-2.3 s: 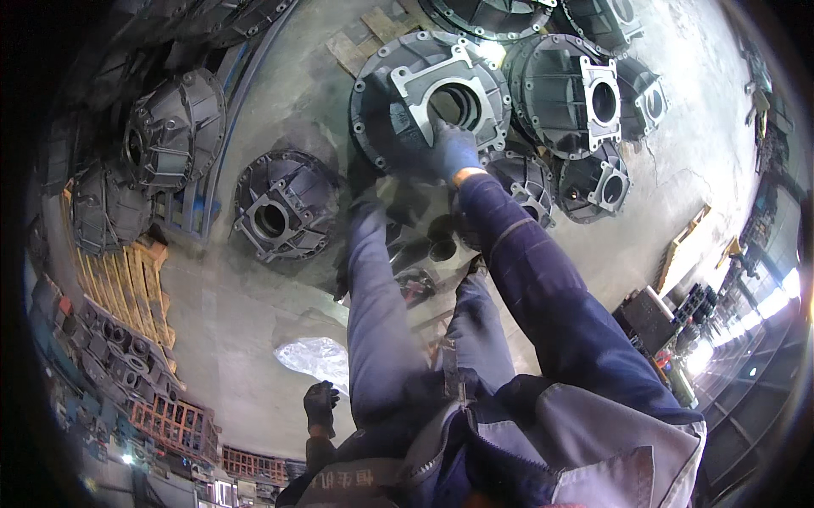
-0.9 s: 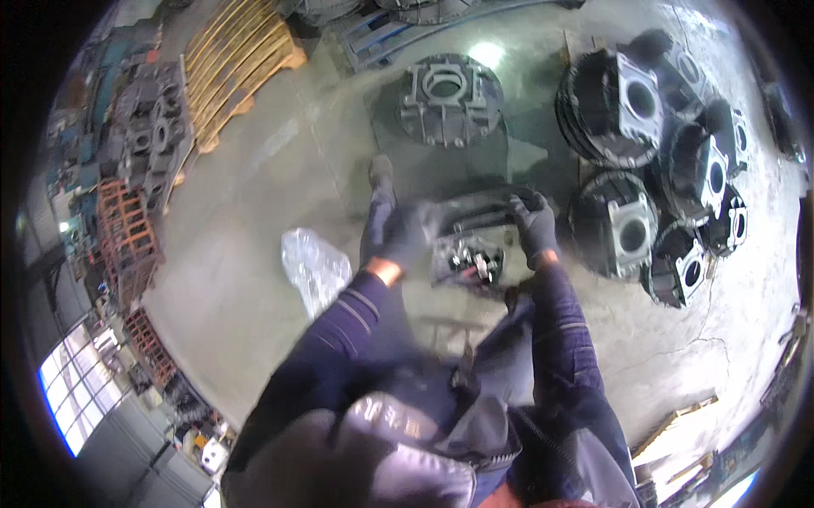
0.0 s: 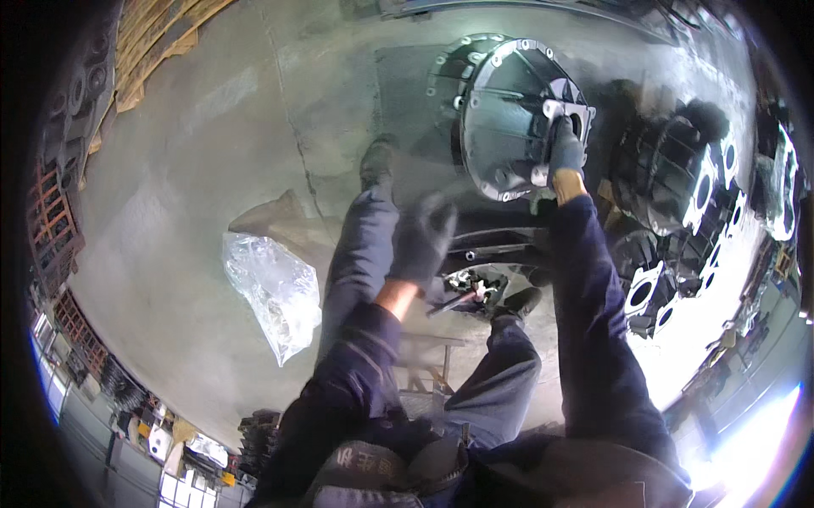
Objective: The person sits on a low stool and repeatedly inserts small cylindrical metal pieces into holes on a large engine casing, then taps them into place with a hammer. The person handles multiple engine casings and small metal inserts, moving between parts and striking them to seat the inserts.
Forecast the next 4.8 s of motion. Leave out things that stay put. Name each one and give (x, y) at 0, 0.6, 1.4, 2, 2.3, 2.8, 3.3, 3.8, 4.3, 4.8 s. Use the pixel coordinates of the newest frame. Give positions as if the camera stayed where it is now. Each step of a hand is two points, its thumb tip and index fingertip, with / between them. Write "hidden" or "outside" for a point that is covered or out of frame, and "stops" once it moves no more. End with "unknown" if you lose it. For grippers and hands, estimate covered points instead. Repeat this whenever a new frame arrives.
bell-shaped metal engine casing: (524, 121) (569, 321) (524, 267) (499, 277) (495, 270) (515, 262) (512, 349) stops
small cylindrical metal bushing: hidden hidden hidden hidden hidden hidden (533, 334) (537, 351) (528, 352) (530, 346)
left hand: (452, 211)/(437, 196) (575, 354)/(559, 348) (537, 272)/(513, 256) (510, 240)/(496, 217) (502, 223)/(492, 205) (496, 227)/(475, 221) (519, 343)/(530, 331) (524, 354)/(535, 347) (527, 356)/(535, 347) (516, 339)/(527, 336)
right hand: (564, 115)/(552, 129) (575, 319)/(563, 303) (526, 263)/(509, 248) (503, 282)/(503, 275) (481, 271)/(485, 262) (476, 264)/(479, 259) (543, 335)/(545, 330) (532, 361)/(540, 345) stops

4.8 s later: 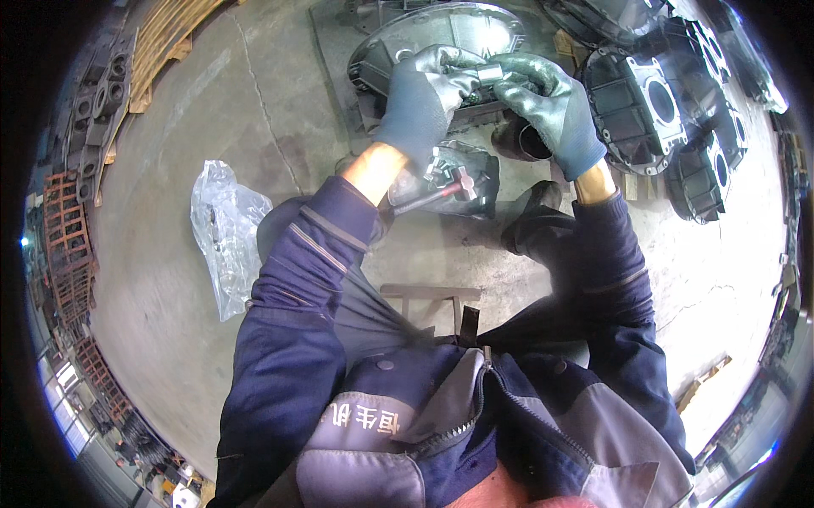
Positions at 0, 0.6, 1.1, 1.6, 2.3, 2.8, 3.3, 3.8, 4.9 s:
bell-shaped metal engine casing: (432, 38) (438, 68) (422, 93) (416, 103) (418, 99) (447, 52) (443, 60) (445, 68) (449, 51)
small cylindrical metal bushing: (490, 74) (531, 100) (542, 141) (530, 142) (536, 140) (508, 56) (419, 47) (403, 55) (406, 53)
left hand: (466, 81)/(477, 64) (402, 11)/(394, 16) (375, 15)/(363, 26) (373, 17)/(362, 28) (378, 16)/(369, 26) (391, 16)/(386, 36) (396, 28)/(395, 27) (398, 21)/(396, 26) (392, 28)/(389, 31)
right hand: (502, 92)/(501, 63) (527, 109)/(537, 92) (539, 142)/(544, 137) (531, 146)/(540, 143) (533, 146)/(543, 143) (516, 68)/(520, 47) (425, 55)/(432, 40) (414, 48)/(414, 31) (439, 78)/(454, 52)

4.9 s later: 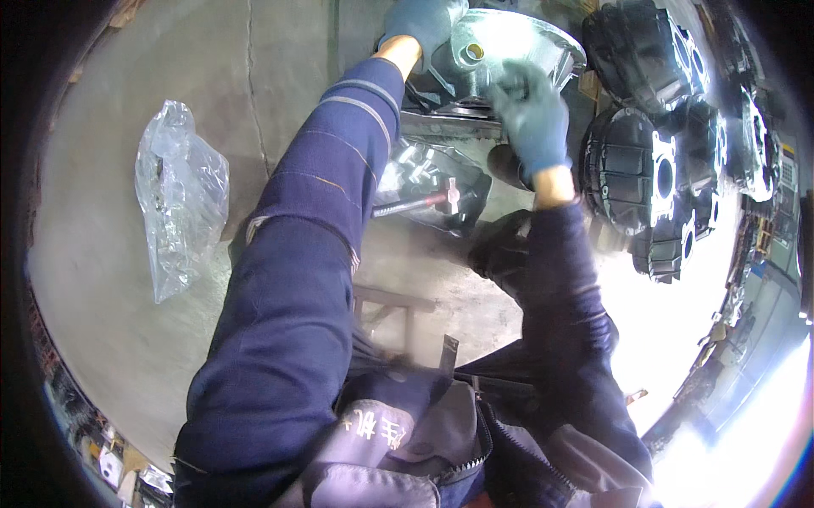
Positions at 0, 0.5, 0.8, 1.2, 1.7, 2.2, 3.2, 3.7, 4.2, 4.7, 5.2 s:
bell-shaped metal engine casing: (499, 61) (486, 86) (494, 66) (498, 65) (501, 64) (496, 63) (493, 65) (473, 84) (448, 98) (495, 67) (497, 60)
red-handled hammer: (427, 201) (432, 200) (423, 203) (426, 204) (459, 205) (603, 100) (565, 58) (497, 151) (414, 210) stops
left hand: (447, 9)/(439, 11) outside outside/(419, 10) outside/(422, 12) outside/(431, 11) outside/(436, 11) (460, 2)/(439, 13) outside/(431, 7) outside outside/(410, 3) outside/(435, 12)
right hand: (489, 92)/(513, 69) (408, 204)/(401, 217) (387, 199)/(384, 209) (387, 213)/(381, 218) (440, 233)/(437, 236) (576, 189)/(562, 188) (554, 144)/(565, 153) (481, 211)/(480, 220) (436, 210)/(444, 206) (430, 183)/(438, 182) (514, 79)/(530, 57)

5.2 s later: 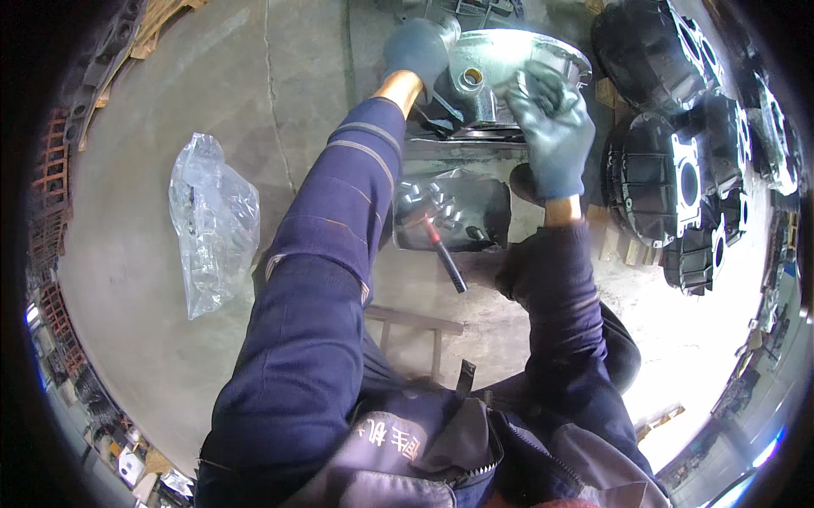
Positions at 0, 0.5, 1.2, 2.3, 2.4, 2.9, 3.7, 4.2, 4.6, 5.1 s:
red-handled hammer: (434, 235) (434, 235) (443, 225) (555, 79) (573, 67) (536, 80) hidden hidden hidden (689, 27)
steel driver punch: (521, 84) (474, 81) (481, 84) stops
left hand: (454, 19)/(436, 36) (468, 23)/(440, 32) (451, 19)/(435, 36) (462, 22)/(444, 38) (461, 23)/(444, 38) (463, 23)/(446, 39) (463, 24)/(445, 38) (466, 27)/(450, 42) stops
right hand: (512, 97)/(527, 73) (489, 120)/(506, 95) (439, 257)/(438, 264) (561, 160)/(577, 157) (577, 149)/(592, 148) (566, 150)/(585, 142) (630, 110)/(645, 98) (665, 95)/(664, 95) (688, 92)/(679, 86) (665, 106)/(676, 98)

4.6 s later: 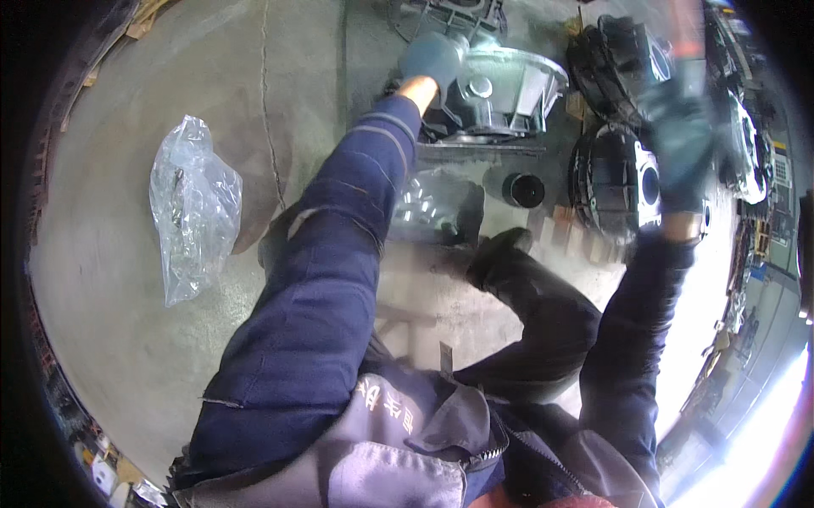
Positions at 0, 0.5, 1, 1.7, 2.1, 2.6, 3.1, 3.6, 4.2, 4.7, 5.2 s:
bell-shaped metal engine casing: (496, 91) (496, 92) (497, 95) (499, 96) (499, 96) (497, 96) (483, 97) (477, 98) (476, 102) (485, 82) (489, 96)
red-handled hammer: (687, 44) (655, 49) (610, 53) (765, 128) (632, 68) (510, 160) (449, 216) (422, 211) stops
steel driver punch: (480, 88) (480, 88) (480, 88) (480, 88) (480, 88) (480, 88) (480, 88) (486, 87) (461, 166) (463, 183) (464, 199)
left hand: (459, 37)/(444, 50) (459, 38)/(444, 53) (460, 38)/(444, 54) (461, 41)/(447, 54) (465, 41)/(449, 54) (461, 38)/(443, 53) (421, 37)/(400, 49) (421, 49)/(402, 62) (405, 59)/(406, 63) (508, 23)/(478, 18) (496, 37)/(461, 49)
right hand: (649, 100)/(642, 95) (628, 110)/(638, 104) (610, 132)/(614, 130) (656, 104)/(650, 109) (603, 136)/(609, 134) (492, 215)/(495, 215) (442, 235)/(455, 231) (471, 92)/(484, 80) (457, 160)/(463, 151) (519, 128)/(483, 120) (517, 129)/(489, 121)

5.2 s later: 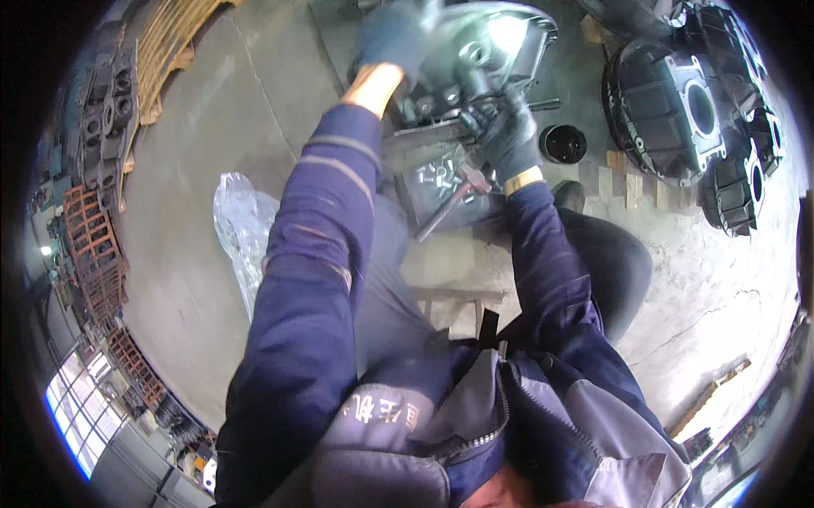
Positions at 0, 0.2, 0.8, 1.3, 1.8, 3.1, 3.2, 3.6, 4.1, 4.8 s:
bell-shaped metal engine casing: (464, 63) (459, 59) (448, 86) (440, 105) (456, 70) (417, 110) stops
left hand: (433, 2)/(413, 29) outside/(435, 9) outside/(404, 22) (415, 5)/(394, 36) (415, 14)/(393, 36) (536, 102)/(539, 74) (537, 104)/(537, 71) (546, 112)/(558, 83) (530, 104)/(542, 86) (536, 104)/(539, 69)
right hand: (509, 88)/(481, 88) (520, 86)/(484, 82) (502, 103)/(482, 103) (506, 189)/(509, 184) (490, 184)/(499, 181) (554, 131)/(561, 92) (554, 130)/(561, 91) (542, 135)/(553, 95) (551, 133)/(559, 90) (565, 131)/(566, 96)

